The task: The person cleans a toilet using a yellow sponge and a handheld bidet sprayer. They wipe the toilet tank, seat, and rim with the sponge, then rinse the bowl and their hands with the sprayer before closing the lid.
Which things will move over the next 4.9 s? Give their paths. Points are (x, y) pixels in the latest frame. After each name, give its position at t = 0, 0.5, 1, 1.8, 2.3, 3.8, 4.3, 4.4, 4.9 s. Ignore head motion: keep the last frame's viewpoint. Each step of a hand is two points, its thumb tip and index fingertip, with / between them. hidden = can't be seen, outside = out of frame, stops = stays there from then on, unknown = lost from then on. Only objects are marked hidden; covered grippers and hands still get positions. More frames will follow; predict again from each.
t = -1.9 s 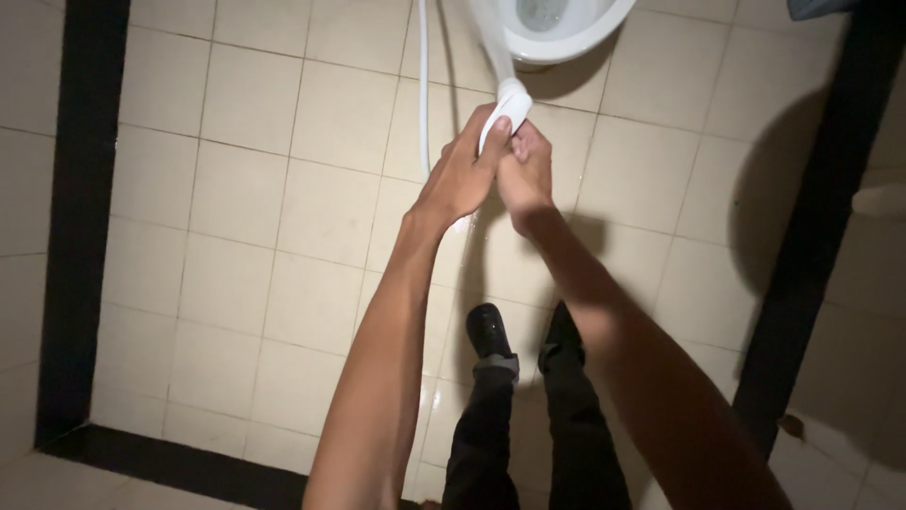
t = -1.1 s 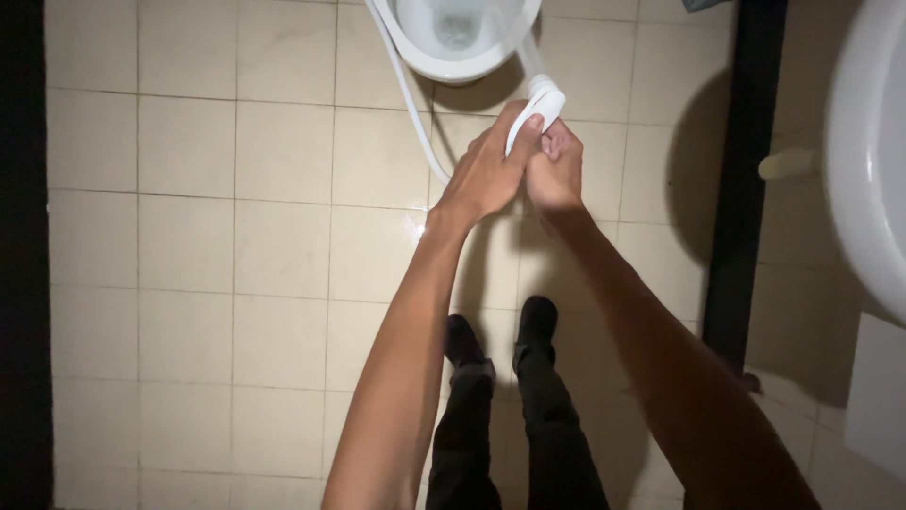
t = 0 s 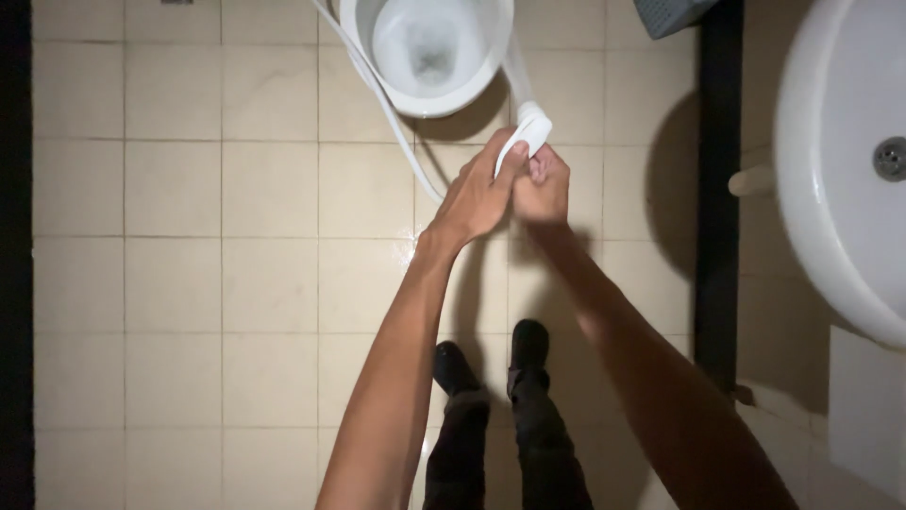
white handheld bidet sprayer: (529, 132) (534, 149) (498, 148) (502, 136) (459, 123) (514, 24) (508, 38) (509, 41) outside
left hand: (519, 143)/(520, 132) (522, 159)/(526, 147) (486, 159)/(491, 148) (488, 148)/(493, 136) (443, 140)/(453, 119) (500, 36)/(507, 19) (495, 53)/(500, 35) (495, 57)/(501, 40) (438, 9)/outside
right hand: (515, 156)/(508, 145) (519, 178)/(512, 170) (487, 181)/(475, 168) (494, 165)/(482, 157) (453, 151)/(441, 137) (508, 64)/(498, 50) (500, 83)/(489, 70) (499, 76)/(490, 64) (451, 34)/(438, 26)

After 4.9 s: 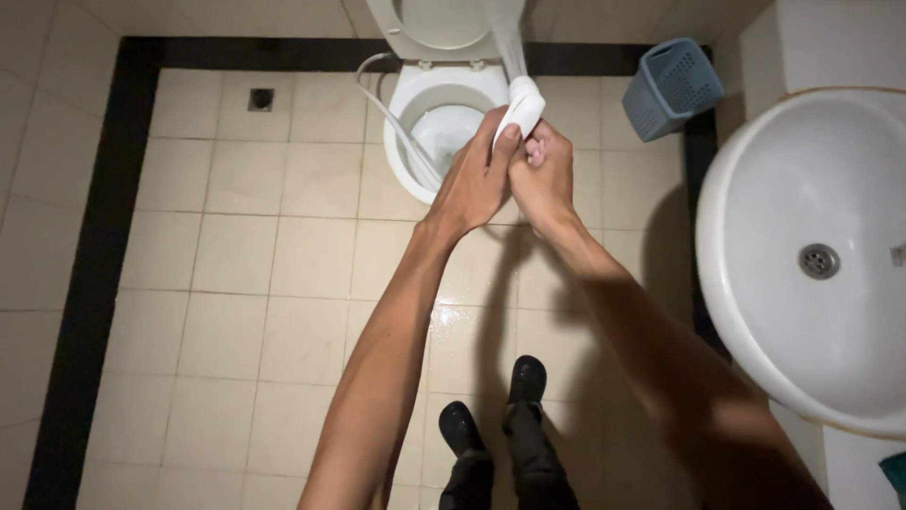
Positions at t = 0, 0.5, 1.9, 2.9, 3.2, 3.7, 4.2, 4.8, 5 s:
white handheld bidet sprayer: (522, 109) (517, 92) (506, 130) (484, 133) (496, 130) (501, 166) (444, 178) (418, 180) (372, 170)
left hand: (510, 125)/(513, 108) (502, 110)/(510, 92) (495, 142)/(501, 131) (470, 149)/(481, 134) (482, 145)/(490, 131) (488, 174)/(490, 165) (428, 187)/(439, 180) (396, 198)/(410, 183) (356, 187)/(372, 173)
right hand: (513, 139)/(502, 133) (503, 122)/(494, 110) (499, 156)/(491, 149) (479, 157)/(470, 145) (488, 154)/(483, 146) (493, 189)/(485, 183) (439, 198)/(430, 192) (418, 200)/(413, 190) (373, 195)/(366, 178)

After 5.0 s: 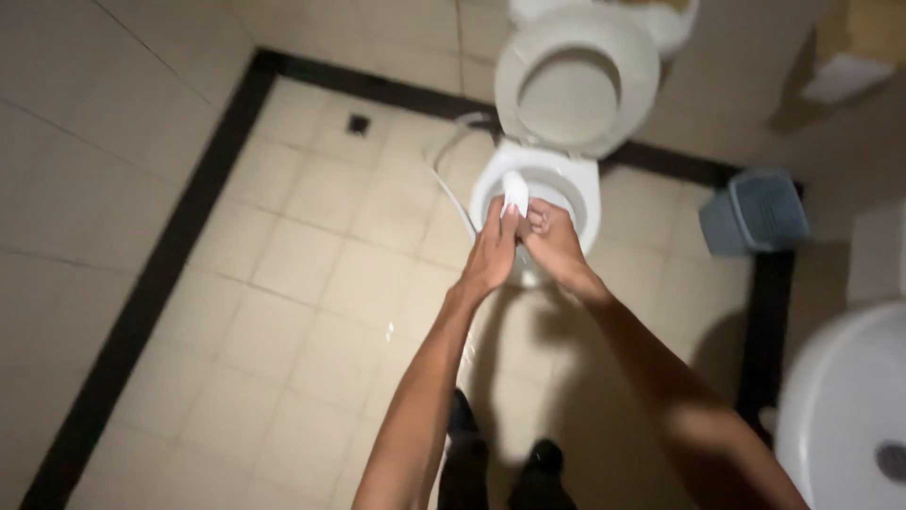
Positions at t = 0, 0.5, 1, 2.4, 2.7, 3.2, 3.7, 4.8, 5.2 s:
white handheld bidet sprayer: (514, 195) (423, 73) (422, 5) (707, 89) (693, 79) (583, 20) outside stops
white toilet seat: (571, 91) (571, 91) (571, 91) (571, 91) (571, 91) (571, 91) (571, 91) (553, 67) (543, 111)
left hand: (510, 206)/(517, 198) (443, 109)/(449, 109) (426, 59)/(414, 34) (602, 186)/(603, 158) (598, 187)/(597, 162) (543, 141)/(536, 117) (496, 130)/(473, 95) (515, 136)/(520, 101) (493, 160)/(504, 137)
right hand: (513, 217)/(506, 202) (454, 127)/(451, 104) (446, 72)/(440, 50) (603, 193)/(617, 167) (600, 191)/(613, 169) (549, 149)/(551, 127) (532, 123)/(539, 94) (567, 133)/(570, 115) (560, 155)/(561, 157)

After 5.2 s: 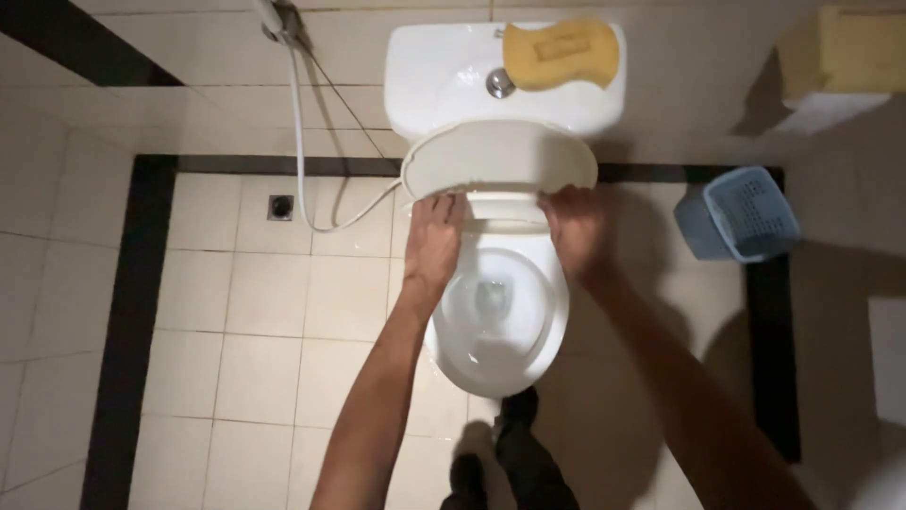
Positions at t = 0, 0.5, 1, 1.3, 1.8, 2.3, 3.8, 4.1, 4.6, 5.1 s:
white handheld bidet sprayer: (269, 14) (269, 14) (269, 14) (269, 14) (269, 14) (269, 14) (269, 14) (269, 14) outside outside
white toilet seat: (498, 207) (510, 246) (522, 235) (535, 233) (522, 329) stops
left hand: (450, 225)/(458, 192) (463, 285)/(477, 265) (477, 300)/(485, 280) (475, 291)/(487, 275) (493, 316)/(486, 277) (473, 334)/(464, 290) (338, 164)/(295, 85) (397, 109)/(362, 37) (444, 39)/outside (337, 15)/(340, 22)
right hand: (542, 204)/(545, 205) (545, 276)/(556, 267) (575, 294)/(566, 277) (570, 299)/(572, 281) (552, 309)/(565, 272) (593, 333)/(609, 286) (410, 76)/(415, 1) (415, 20)/outside (395, 25)/outside (289, 26)/(314, 5)

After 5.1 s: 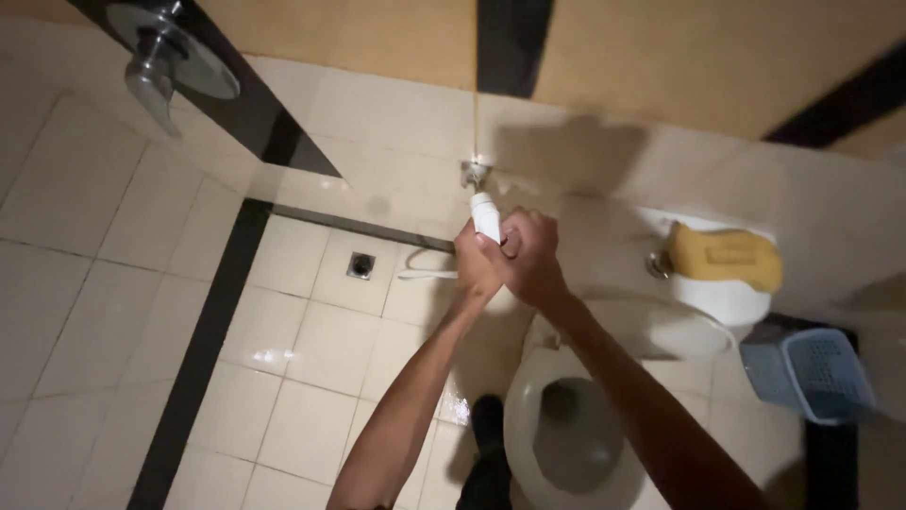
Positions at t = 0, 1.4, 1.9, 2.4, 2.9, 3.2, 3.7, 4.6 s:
white handheld bidet sprayer: (486, 218) (474, 239) (491, 245) (489, 244) (515, 255) (509, 254) (505, 255) (524, 258)
left hand: (504, 227)/(501, 226) (502, 263)/(502, 253) (520, 276)/(512, 241) (521, 270)/(512, 239) (536, 275)/(535, 251) (531, 272)/(531, 247) (528, 275)/(528, 249) (540, 276)/(541, 259)
right hand: (481, 241)/(503, 237) (474, 262)/(472, 247) (485, 271)/(488, 240) (486, 271)/(489, 240) (507, 276)/(511, 250) (501, 273)/(505, 246) (500, 276)/(502, 249) (515, 276)/(518, 251)

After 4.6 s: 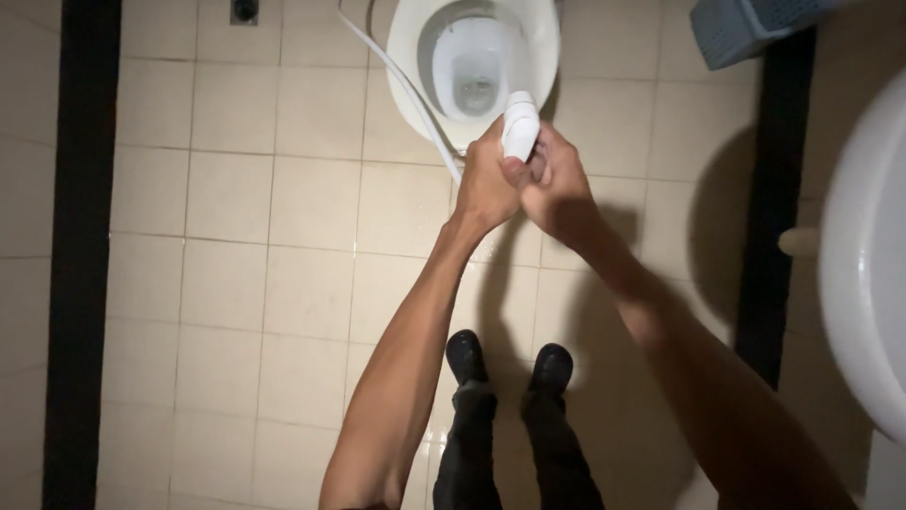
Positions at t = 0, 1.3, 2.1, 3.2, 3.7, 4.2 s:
white handheld bidet sprayer: (520, 127) (513, 118) (520, 166) (526, 175) (503, 180) (550, 182)
left hand: (536, 153)/(533, 134) (537, 146)/(527, 119) (532, 191)/(531, 176) (534, 198)/(535, 188) (518, 202)/(517, 189) (546, 210)/(545, 201)
right hand: (508, 160)/(504, 130) (504, 151)/(502, 121) (507, 191)/(502, 171) (514, 200)/(508, 181) (490, 202)/(485, 182) (534, 199)/(529, 198)

